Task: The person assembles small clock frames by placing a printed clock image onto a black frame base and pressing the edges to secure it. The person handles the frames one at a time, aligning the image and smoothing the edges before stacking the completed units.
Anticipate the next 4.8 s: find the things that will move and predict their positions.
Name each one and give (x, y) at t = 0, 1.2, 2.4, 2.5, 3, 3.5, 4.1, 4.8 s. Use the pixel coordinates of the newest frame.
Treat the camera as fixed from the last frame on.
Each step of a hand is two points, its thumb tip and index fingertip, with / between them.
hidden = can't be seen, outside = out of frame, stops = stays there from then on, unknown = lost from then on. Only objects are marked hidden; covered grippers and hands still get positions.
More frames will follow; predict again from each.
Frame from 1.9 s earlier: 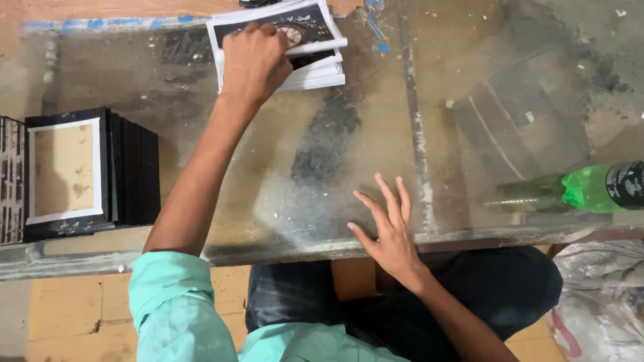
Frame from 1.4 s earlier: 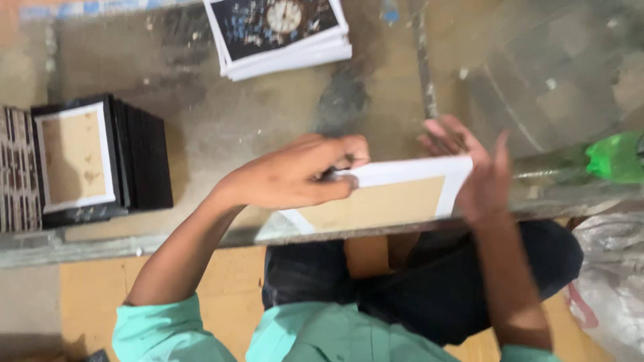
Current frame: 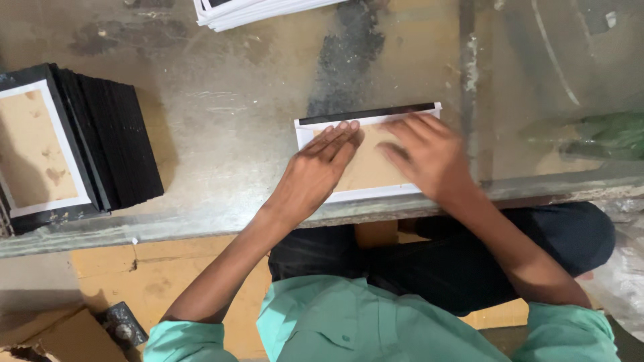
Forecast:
board with clock print: (370, 153) (354, 138) (367, 134) (369, 138) (370, 134) (383, 151) (381, 167) (374, 162)
left hand: (336, 159)/(354, 130) (360, 93)/(329, 106) (337, 136)/(356, 106) (334, 142)/(357, 115) (297, 127)/(308, 102) (367, 134)/(368, 122) (347, 101)/(364, 119) (339, 99)/(360, 115)
right hand: (381, 151)/(381, 116) (354, 165)/(413, 109) (403, 127)/(387, 105) (380, 140)/(374, 122) (381, 152)/(445, 90) (421, 125)/(478, 66) (425, 106)/(412, 87) (423, 99)/(409, 104)

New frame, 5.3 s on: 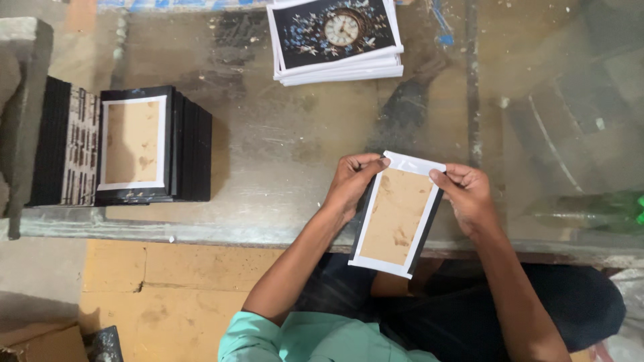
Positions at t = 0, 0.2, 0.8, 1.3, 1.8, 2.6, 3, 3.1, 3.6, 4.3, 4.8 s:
board with clock print: (396, 214) (399, 219) (391, 222) (389, 224) (387, 224) (390, 209) (466, 150) (440, 209) (416, 217) (413, 217) (391, 210)
left hand: (387, 162)/(392, 169) (389, 172)/(392, 172) (386, 202)/(402, 175) (394, 152)/(412, 142) (430, 163)/(457, 136) (431, 166)/(415, 148) (401, 197)/(410, 179) (409, 222)/(418, 204) (396, 167)/(408, 176) (403, 175)/(408, 176) (373, 166)/(385, 162)
right hand: (434, 175)/(427, 173) (437, 182)/(427, 173) (413, 199)/(421, 176) (394, 218)/(396, 186) (392, 213)/(443, 169) (387, 233)/(446, 166) (475, 191)/(500, 162) (461, 193)/(467, 175) (463, 182)/(441, 185) (453, 182)/(438, 186) (434, 196)/(435, 174)

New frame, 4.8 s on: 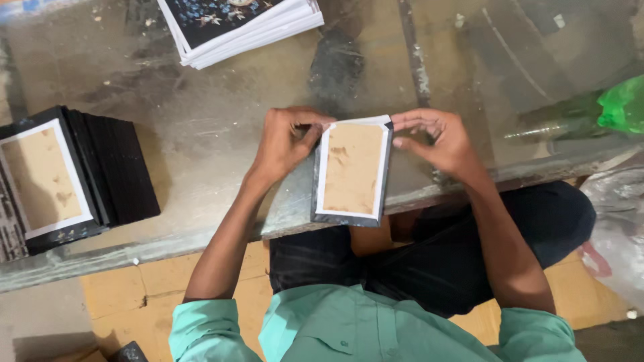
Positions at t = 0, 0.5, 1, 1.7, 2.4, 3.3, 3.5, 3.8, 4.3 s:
board with clock print: (352, 169) (354, 186) (357, 184) (352, 176) (308, 190) (48, 176) stops
board with clock print: (236, 14) (236, 14) (236, 14) (236, 14) (236, 14) (236, 14) (236, 14) outside outside
left hand: (321, 126)/(333, 119) (342, 173)/(350, 127) (343, 145)/(351, 135) (418, 79)/(432, 52) (325, 158)/(316, 155) outside outside outside outside
right hand: (394, 142)/(391, 118) (380, 158)/(380, 147) (361, 193)/(357, 144) (358, 177)/(422, 115) (353, 196)/(391, 138) (387, 164)/(425, 117) (400, 154)/(433, 111) (425, 140)/(459, 101) (428, 138)/(461, 100)

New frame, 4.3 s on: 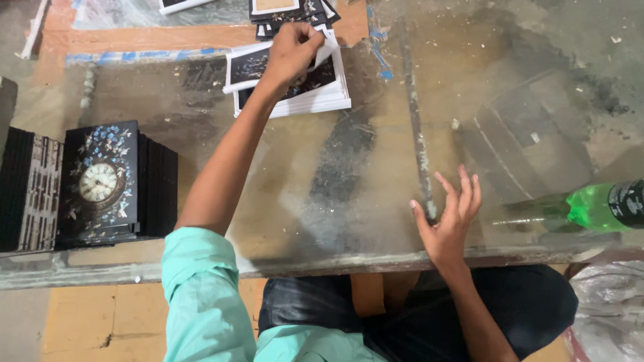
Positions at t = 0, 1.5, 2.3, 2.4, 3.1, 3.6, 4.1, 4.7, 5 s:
board with clock print: (277, 65) (257, 70) (260, 67) (256, 62) (246, 115) (317, 245) (329, 210) (331, 203) (328, 201)
board with clock print: hidden hidden (285, 85) (284, 83) (258, 78) stops
left hand: (317, 39)/(314, 51) (316, 122)/(318, 108) (301, 68)/(296, 66) (292, 55)/(287, 54) (183, 89)/(206, 82) (262, 172)/(269, 153) (311, 199)/(329, 179) (288, 184)/(284, 180) (321, 198)/(326, 159)
right hand: (412, 205)/(439, 177) (337, 121)/(336, 117) (333, 119)/(331, 113) (335, 116)/(331, 113) (355, 88)/(357, 65) (365, 249)/(368, 228) (352, 198)/(355, 177) (359, 202)/(360, 180) (359, 203)/(361, 185)

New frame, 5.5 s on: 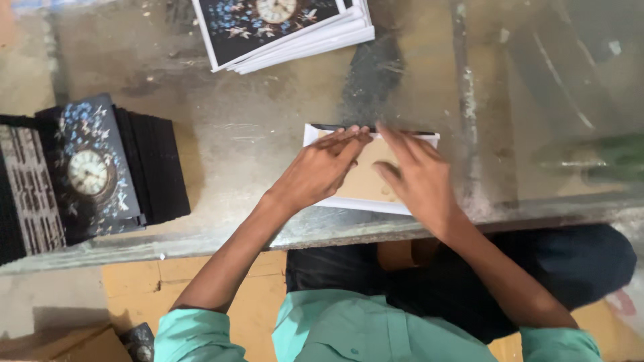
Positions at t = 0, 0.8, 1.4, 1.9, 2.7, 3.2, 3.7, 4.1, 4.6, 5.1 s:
board with clock print: (370, 169) (361, 160) (363, 158) (380, 130) (374, 144) (383, 141) (369, 141) (350, 133) (371, 168) (374, 175)
left hand: (342, 163)/(365, 134) (380, 160)/(364, 121) (364, 133)/(345, 94) (346, 147)/(358, 110) (349, 141)/(366, 110) (337, 151)/(359, 122) (348, 119)/(335, 91) (341, 109)/(327, 124) (342, 107)/(360, 116) (336, 118)/(354, 124)
right hand: (378, 167)/(384, 133) (365, 178)/(408, 125) (340, 177)/(385, 111) (399, 162)/(392, 138) (398, 130)/(386, 108) (376, 162)/(404, 108) (356, 178)/(396, 106) (371, 157)/(450, 94) (414, 109)/(393, 117) (412, 115)/(402, 121)

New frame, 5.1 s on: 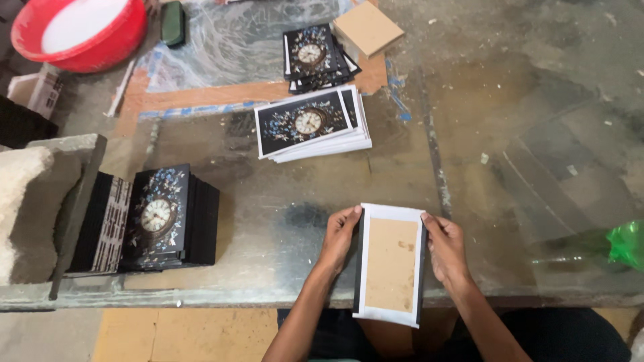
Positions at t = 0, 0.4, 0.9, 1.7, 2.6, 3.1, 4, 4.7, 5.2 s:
board with clock print: (390, 263) (384, 261) (377, 252) (380, 253) (373, 258) (376, 247) (410, 241) (390, 249) (387, 251)
left hand: (359, 209)/(374, 216) (362, 210)/(370, 215) (358, 208)/(370, 200) (373, 226)/(382, 210) (429, 203)/(441, 193) (399, 206)/(376, 207) (387, 200)/(400, 212) (382, 211)/(389, 210) (369, 214)/(375, 208)
right hand: (425, 215)/(417, 219) (416, 224)/(414, 224) (409, 221)/(408, 210) (389, 243)/(390, 210) (379, 244)/(433, 208) (378, 266)/(427, 212) (448, 208)/(431, 215) (420, 220)/(413, 217) (411, 224)/(412, 214)

